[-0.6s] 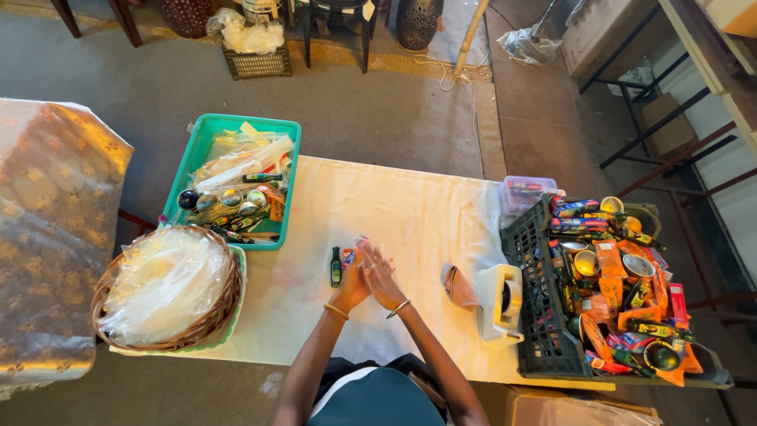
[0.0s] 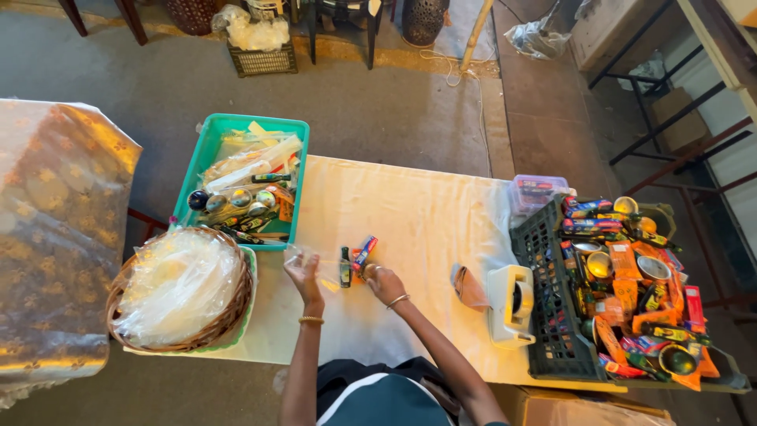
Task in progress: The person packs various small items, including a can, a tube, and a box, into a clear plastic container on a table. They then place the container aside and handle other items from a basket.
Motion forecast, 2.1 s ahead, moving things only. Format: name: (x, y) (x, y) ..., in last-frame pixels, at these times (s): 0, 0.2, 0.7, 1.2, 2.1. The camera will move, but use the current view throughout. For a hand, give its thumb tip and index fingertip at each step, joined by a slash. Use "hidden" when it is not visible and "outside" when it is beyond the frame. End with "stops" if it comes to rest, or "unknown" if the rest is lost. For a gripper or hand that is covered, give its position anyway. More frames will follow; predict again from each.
small clear plastic bag: (307, 264) (319, 264) (323, 271) (341, 268) (345, 276)
small dark green bottle: (345, 267) (347, 256) (391, 271) (406, 266) (397, 284)
red and blue tube: (364, 252) (368, 248) (414, 260) (418, 262) (426, 265)
small orange packet: hidden (376, 274) (404, 268) (408, 275) (416, 288)
left hand: (316, 256)/(288, 249) (336, 268)/(299, 254) (337, 270)/(300, 257) (334, 255)/(338, 252) (336, 258)/(342, 255)
right hand: (365, 278)/(368, 271) (342, 275)/(341, 260) (386, 290)/(382, 275) (399, 264)/(405, 256) (428, 263)/(435, 256)

